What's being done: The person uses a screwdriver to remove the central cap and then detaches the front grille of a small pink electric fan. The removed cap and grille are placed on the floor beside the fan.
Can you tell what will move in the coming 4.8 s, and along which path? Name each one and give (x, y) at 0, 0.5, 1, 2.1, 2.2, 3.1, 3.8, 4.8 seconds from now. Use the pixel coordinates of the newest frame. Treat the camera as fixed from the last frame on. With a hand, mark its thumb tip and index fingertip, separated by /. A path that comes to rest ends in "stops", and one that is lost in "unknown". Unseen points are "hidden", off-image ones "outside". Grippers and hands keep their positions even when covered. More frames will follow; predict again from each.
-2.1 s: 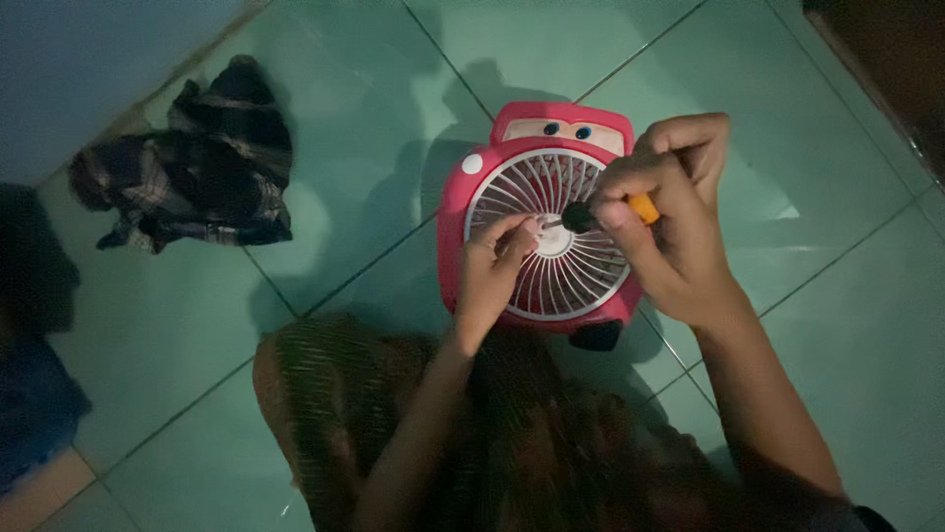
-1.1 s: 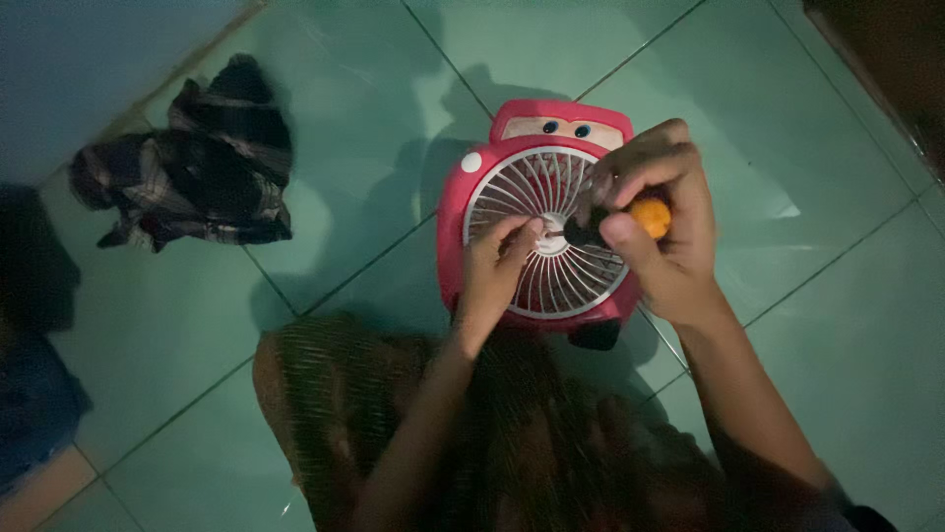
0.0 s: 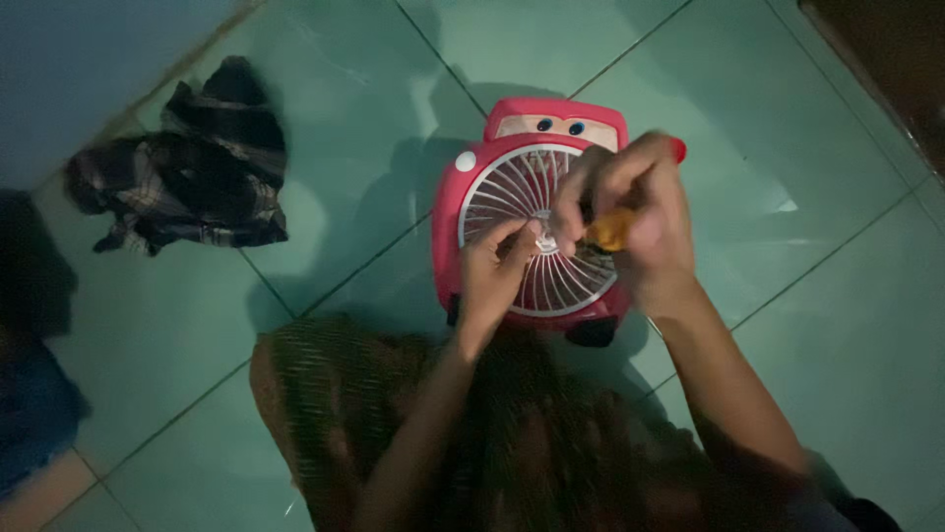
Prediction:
black and orange screwdriver: (594, 233) (574, 226) (596, 231) (578, 289) (571, 296) (581, 290) (596, 293) (584, 295)
small white plastic knob: (542, 232) (544, 225) (531, 223) (535, 221) (536, 220) (534, 221) stops
left hand: (536, 228)/(536, 221) (534, 229)/(541, 220) (515, 220)/(529, 210) (523, 237)/(517, 218) (527, 236)/(521, 218) (524, 233)/(521, 218) (519, 231)/(513, 215) (519, 227)/(515, 216)
right hand: (640, 233)/(616, 199) (580, 246)/(597, 173) (590, 231)/(626, 194) (587, 317)/(588, 293) (578, 326)/(585, 296) (583, 319)/(584, 299) (603, 313)/(595, 296) (582, 316)/(590, 286)

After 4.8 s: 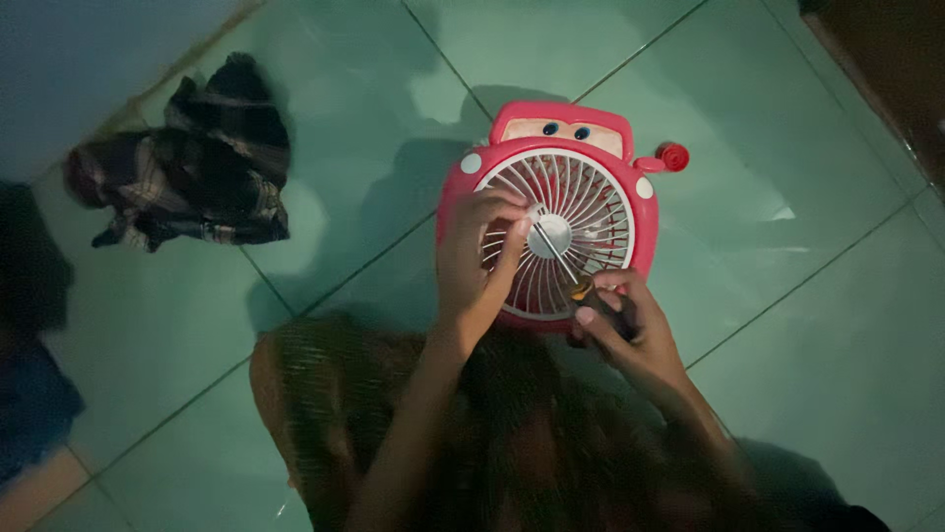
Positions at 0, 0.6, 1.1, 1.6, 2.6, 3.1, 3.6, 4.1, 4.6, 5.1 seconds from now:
black and orange screwdriver: (585, 293) (579, 290) (579, 296) (580, 300) (580, 299) (580, 289) (580, 281) (616, 284) (837, 295) (788, 266)
small white plastic knob: (532, 214) (530, 213) (533, 218) (533, 214) (525, 217) (514, 201) (509, 208) (535, 214) (709, 230) (681, 250)
left hand: (523, 224)/(519, 213) (520, 224)/(519, 207) (528, 228)/(522, 210) (525, 225)/(521, 208) (522, 233)/(511, 209) (502, 217)/(501, 198) (502, 216)/(486, 196) (538, 227)/(543, 198) (702, 243)/(703, 217) (668, 273)/(678, 253)
right hand: (584, 313)/(590, 284) (597, 299)/(579, 287) (597, 290)/(584, 282) (573, 322)/(581, 296) (574, 331)/(587, 296) (580, 317)/(584, 294) (596, 303)/(590, 285) (626, 308)/(636, 283) (844, 298)/(878, 308) (788, 262)/(811, 256)

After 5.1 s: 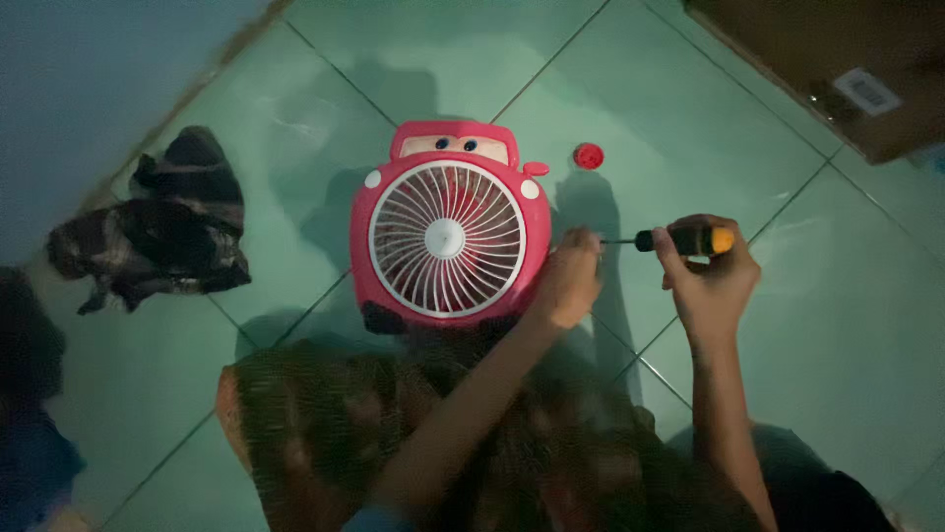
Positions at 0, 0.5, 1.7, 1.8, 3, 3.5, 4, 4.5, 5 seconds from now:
black and orange screwdriver: (664, 239) (659, 250) (621, 265) (614, 266) (606, 260) (596, 249) (601, 249) (598, 255) (618, 250)
small white plastic knob: (598, 242) (586, 252) (579, 271) stops
left hand: (591, 265)/(596, 246) (587, 261)/(581, 244) (576, 275)/(575, 260) (577, 275)/(578, 258) (578, 278)/(574, 261) (576, 278)/(577, 257) stops
right hand: (661, 235)/(684, 228) (650, 243)/(668, 239) (615, 278)/(621, 245) (612, 285)/(612, 255) (593, 260)/(618, 229) (580, 233)/(585, 228) (606, 206)/(594, 226) (600, 220)/(589, 232) (607, 225)/(628, 223)

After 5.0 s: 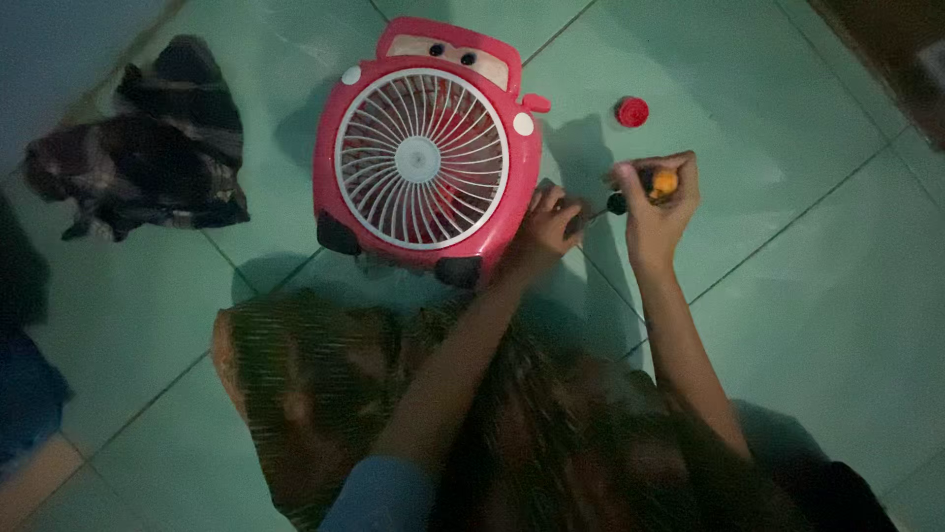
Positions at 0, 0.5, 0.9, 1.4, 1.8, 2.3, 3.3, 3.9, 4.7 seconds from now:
black and orange screwdriver: (626, 198) (628, 218) (650, 217) (720, 227) (717, 234) (706, 236) (696, 217) (657, 217) (657, 217)
left hand: (580, 237)/(581, 208) (580, 230)/(578, 208) (581, 229)/(583, 215) (579, 227)/(589, 208) (580, 219)/(580, 210) (579, 225)/(576, 208) (567, 215)/(568, 208) (586, 238)/(581, 228) (591, 231)/(590, 197)
right hand: (616, 169)/(640, 168) (609, 210)/(629, 213) (638, 202)/(651, 209) (762, 204)/(734, 235) (749, 219)/(722, 239) (742, 219)/(723, 238) (680, 230)/(702, 214) (607, 241)/(606, 231) (649, 183)/(644, 183)

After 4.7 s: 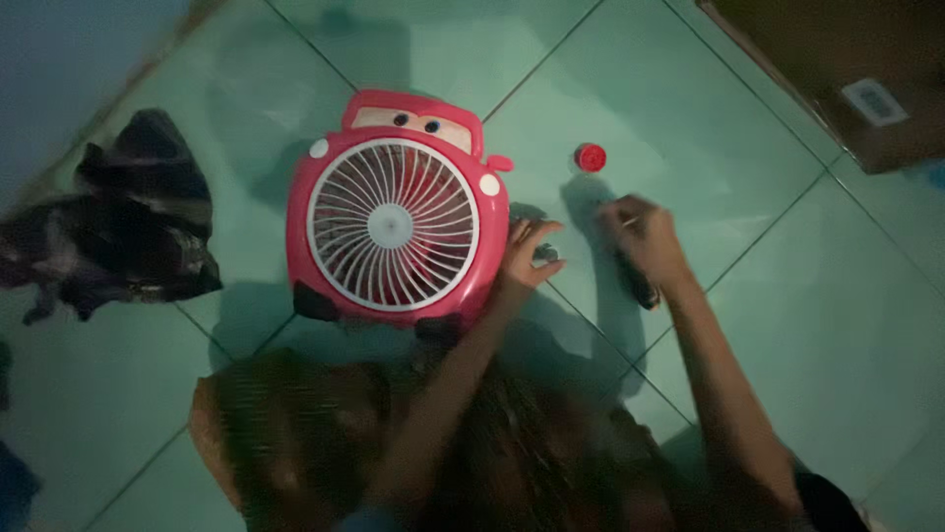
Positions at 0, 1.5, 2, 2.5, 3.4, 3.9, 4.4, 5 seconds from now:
pink car-shaped electric fan: (397, 217) (397, 217) (397, 217) (397, 217) (397, 217) (396, 207) (438, 210) (420, 204)
left hand: (559, 261)/(554, 229) (558, 263)/(556, 251) (562, 265)/(563, 257) (553, 252)/(546, 240) (439, 192)/(432, 177) (354, 180)/(332, 147) (406, 188)/(376, 150) (297, 108)/(346, 79)
right hand: (607, 213)/(602, 213) (596, 143)/(603, 145) (596, 246)/(598, 242) (549, 268)/(553, 236) (541, 259)/(546, 246) (552, 251)/(555, 241) (634, 181)/(636, 164) (521, 173)/(522, 161)

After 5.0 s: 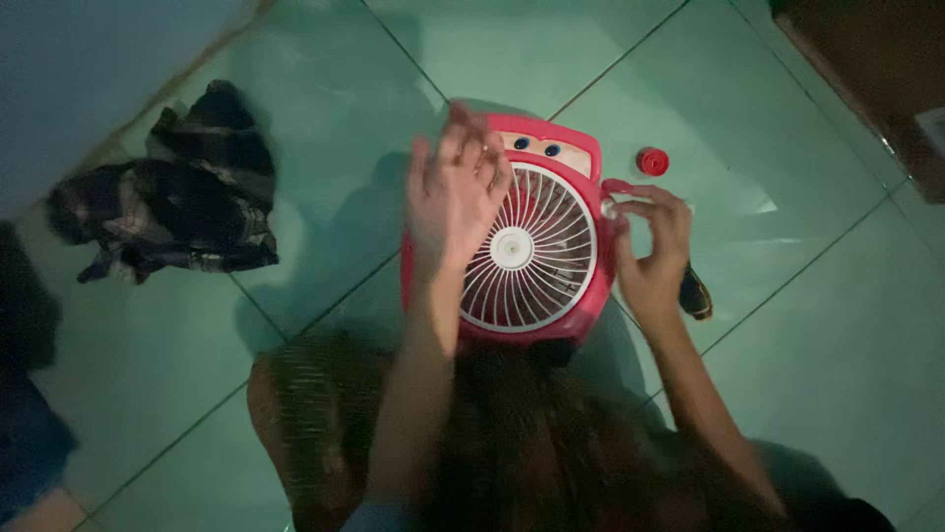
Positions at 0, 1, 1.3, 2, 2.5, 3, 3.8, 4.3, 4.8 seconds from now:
round white central cap: (512, 248) (512, 248) (513, 249) (507, 253) (510, 255) (510, 259) (612, 262) (713, 252) (714, 243)
left hand: (413, 137)/(464, 113) (396, 196)/(423, 178) (471, 216)/(430, 178) (470, 216)/(423, 176) stops
right hand: (620, 221)/(624, 210) (522, 268)/(522, 234) (523, 265)/(525, 229) (506, 268)/(521, 238) (499, 273)/(522, 238) (504, 279)/(521, 238) (617, 256)/(614, 249) (734, 241)/(728, 232) (730, 233)/(718, 220)

